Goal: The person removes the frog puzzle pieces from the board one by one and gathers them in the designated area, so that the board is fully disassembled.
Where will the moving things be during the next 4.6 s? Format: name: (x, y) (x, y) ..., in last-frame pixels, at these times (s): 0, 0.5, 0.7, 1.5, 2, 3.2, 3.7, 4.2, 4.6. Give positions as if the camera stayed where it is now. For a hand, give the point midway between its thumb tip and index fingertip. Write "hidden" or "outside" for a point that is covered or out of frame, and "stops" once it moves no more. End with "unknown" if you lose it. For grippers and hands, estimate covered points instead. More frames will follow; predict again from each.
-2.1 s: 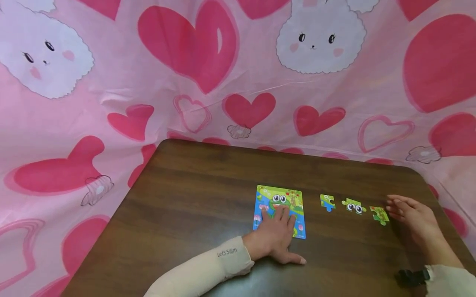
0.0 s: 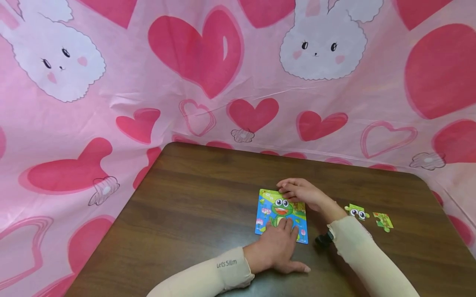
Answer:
blue puzzle piece with pink lotus: (266, 211) (266, 211) (266, 211) (266, 211) (266, 211) (269, 205) (288, 202) (311, 207) (327, 220)
right hand: (281, 187) (271, 190) (266, 191) (260, 202) (263, 205) (265, 198) (283, 194) (306, 200) (322, 212)

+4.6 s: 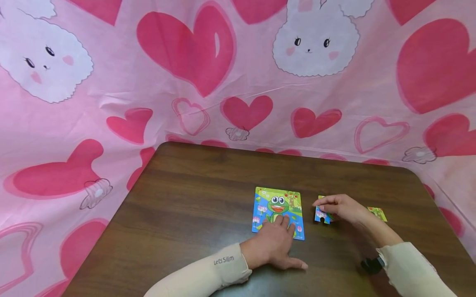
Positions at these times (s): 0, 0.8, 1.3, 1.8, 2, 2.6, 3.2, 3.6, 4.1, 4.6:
blue puzzle piece with pink lotus: (323, 216) (328, 225) stops
right hand: (317, 209) (325, 217) (330, 210) (326, 199) (320, 197) (299, 192) (281, 190) (276, 190) (272, 191) (273, 193)

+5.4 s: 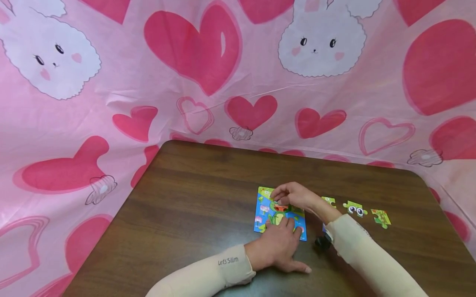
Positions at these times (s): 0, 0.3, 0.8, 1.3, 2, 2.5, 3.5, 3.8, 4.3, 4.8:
frog mouth puzzle piece: (280, 210) (280, 208) (287, 204) (306, 202) (353, 218) (367, 231) (360, 232) (360, 230) stops
right hand: (275, 202) (274, 205) (282, 196) (303, 192) (347, 205) (359, 219) (358, 220) (360, 219) (368, 213) (363, 200)

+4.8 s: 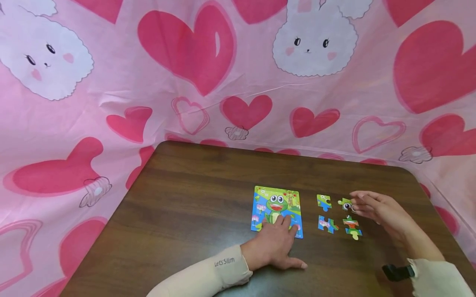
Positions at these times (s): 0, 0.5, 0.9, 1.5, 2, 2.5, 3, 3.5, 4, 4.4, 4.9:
blue and green puzzle piece: (293, 211) (293, 211) (293, 211) (293, 211) (293, 211) (293, 211) (293, 211) (292, 209) (291, 205) (298, 204) (316, 206)
right hand: (357, 197) (333, 191) (314, 190) (291, 190) (284, 193) (280, 196) (281, 202) (285, 205) (289, 199) (296, 197) (315, 199)

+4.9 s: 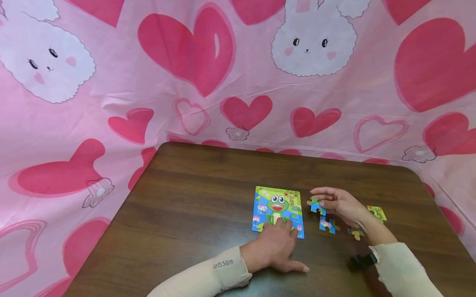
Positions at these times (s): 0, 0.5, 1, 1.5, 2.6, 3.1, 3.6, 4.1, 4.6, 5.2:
blue and green puzzle piece: (317, 206) (349, 216) (376, 227) (385, 236) stops
right hand: (316, 199) (347, 206) (373, 218) (381, 229) (391, 213) (367, 201) (324, 196) (284, 196) (265, 197) (259, 204)

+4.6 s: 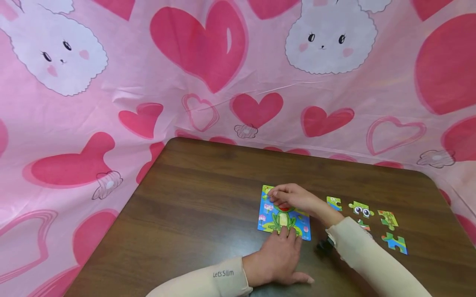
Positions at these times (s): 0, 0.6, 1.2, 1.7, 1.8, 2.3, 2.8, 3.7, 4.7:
corner puzzle piece with lotus and lily pad: (266, 222) (266, 222) (267, 220) (271, 214) (274, 211) (301, 204) (329, 219) (340, 252) (336, 250)
right hand: (271, 197) (265, 203) (266, 213) (268, 211) (271, 208) (298, 198) (326, 211) (336, 243) (336, 226)

